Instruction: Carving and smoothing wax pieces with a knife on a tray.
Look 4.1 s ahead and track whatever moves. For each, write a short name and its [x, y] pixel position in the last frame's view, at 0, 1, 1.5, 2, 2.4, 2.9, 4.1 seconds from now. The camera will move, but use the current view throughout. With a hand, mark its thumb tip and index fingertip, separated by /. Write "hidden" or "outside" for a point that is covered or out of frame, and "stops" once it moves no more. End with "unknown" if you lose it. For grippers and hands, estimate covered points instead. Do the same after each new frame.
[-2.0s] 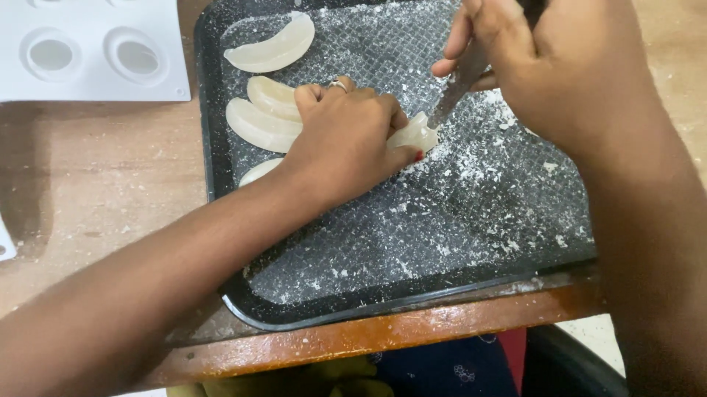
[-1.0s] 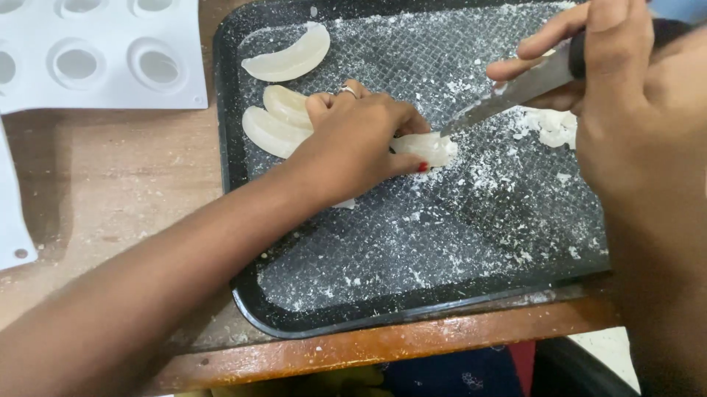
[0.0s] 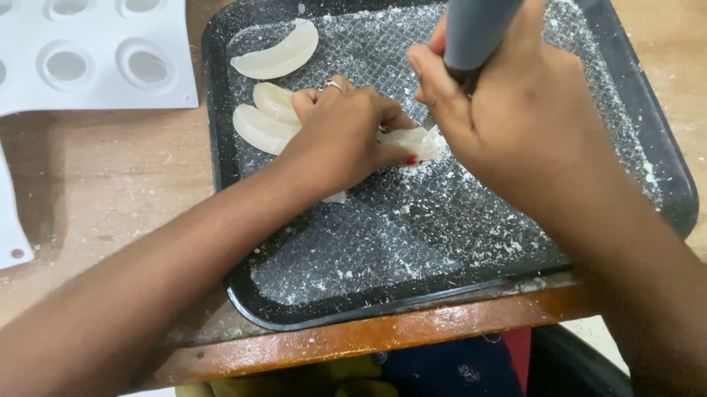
knife with blue and black handle: [468, 61] [520, 42] [557, 45] [519, 54] [505, 64] [631, 20] [513, 158]
left hand: [415, 165]/[414, 130] [420, 164]/[410, 135] [420, 163]/[412, 135] [417, 165]/[409, 135] [419, 158]/[412, 116] [420, 169]/[412, 137] [432, 162]/[422, 130]
right hand: [424, 54]/[460, 27] outside/[494, 8] [542, 13]/[552, 14] [505, 24]/[525, 12] [453, 97]/[471, 70] outside/[629, 3] unknown

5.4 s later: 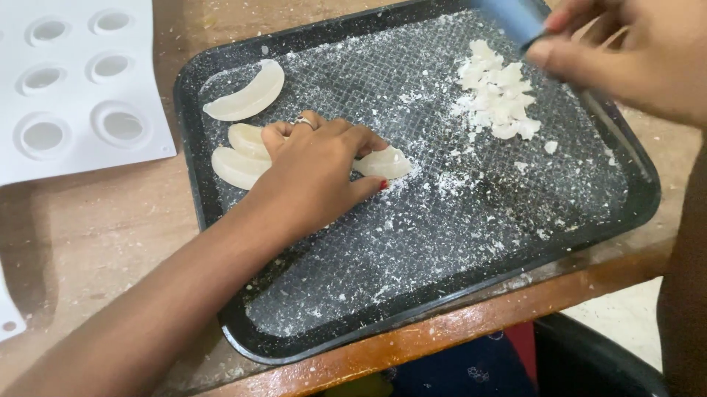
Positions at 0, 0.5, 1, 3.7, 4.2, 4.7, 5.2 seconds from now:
knife with blue and black handle: [563, 68] [532, 33] [559, 33] hidden hidden [587, 68] [495, 92]
right hand: [532, 67]/[546, 55] [591, 1]/[566, 1] outside/[570, 9] unknown

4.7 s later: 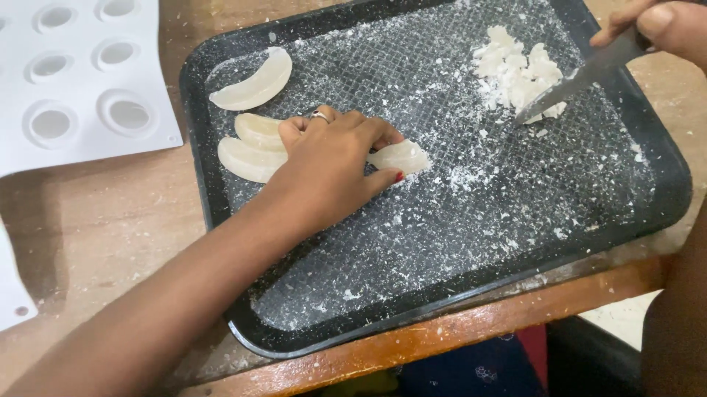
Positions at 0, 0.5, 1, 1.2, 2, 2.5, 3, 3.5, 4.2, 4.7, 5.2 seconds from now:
knife with blue and black handle: [619, 53] [523, 77] [486, 70] [457, 69] [424, 91] [357, 84] [472, 65] [475, 59] [533, 41] [553, 54] hidden
small white wax chip: hidden hidden hidden hidden hidden hidden hidden [422, 131] [469, 157] [493, 153] hidden
left hand: [397, 180]/[394, 145] [404, 171]/[395, 132] [404, 173]/[401, 137] [401, 172]/[396, 137] [402, 177]/[394, 138] [405, 177]/[392, 139] [403, 174]/[398, 132] stops
right hand: [640, 30]/[597, 45] [527, 52]/[518, 65] [475, 22]/[469, 46] [422, 31]/[434, 43] [427, 13]/[459, 74] [358, 50]/[382, 92] outside/[519, 24] outside/[511, 19] outside/[571, 22] outside/[599, 34] unknown

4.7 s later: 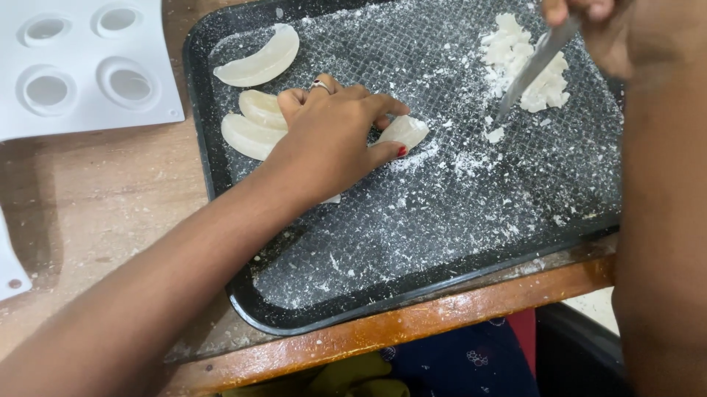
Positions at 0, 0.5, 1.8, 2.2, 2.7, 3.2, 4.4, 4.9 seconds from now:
knife with blue and black handle: [558, 36] hidden [437, 58] [429, 48] [476, 55] [480, 49] [488, 54] [475, 66]
left hand: [401, 155]/[405, 113] [398, 153]/[403, 110] [409, 161]/[400, 118] [409, 158]/[397, 117] [402, 155]/[404, 112] [405, 162]/[399, 115] [399, 159]/[389, 116] [405, 160]/[391, 117]

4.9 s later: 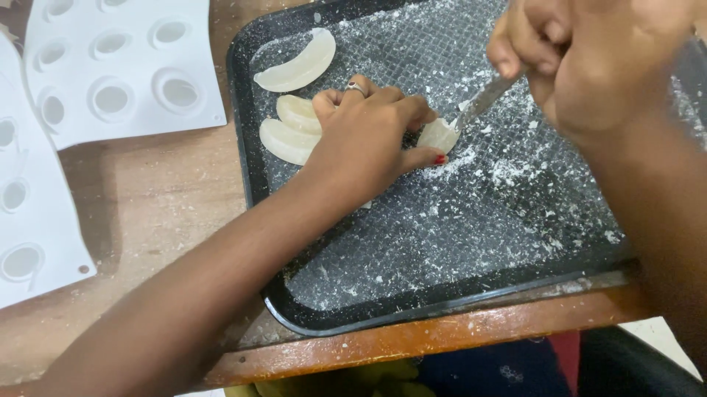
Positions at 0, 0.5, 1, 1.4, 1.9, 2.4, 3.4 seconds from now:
knife with blue and black handle: [523, 66] [522, 76] [529, 70] [517, 70] [508, 59] [513, 69] [535, 63]
right hand: outside/[566, 45] outside/[542, 57] outside/[576, 61] outside/[556, 56] [484, 33]/[490, 68] outside/[531, 41] outside/[599, 61]

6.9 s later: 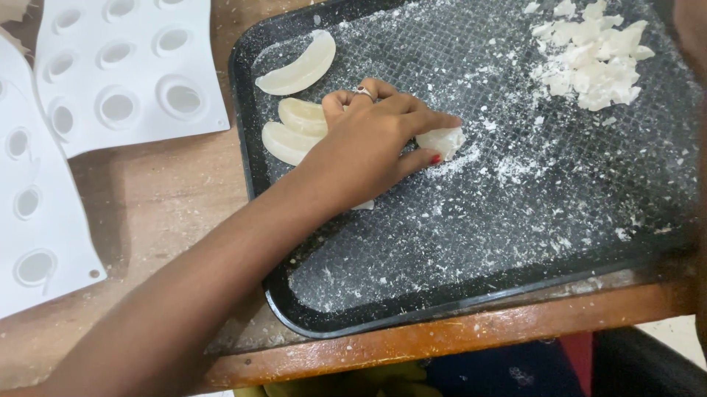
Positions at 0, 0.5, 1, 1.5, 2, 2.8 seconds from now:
knife with blue and black handle: hidden hidden hidden [544, 36] [535, 44] [491, 30]
left hand: [435, 163]/[457, 124] [435, 165]/[453, 126] [433, 172]/[445, 132] [433, 169]/[431, 134] [436, 165]/[428, 134] [438, 162]/[425, 131]

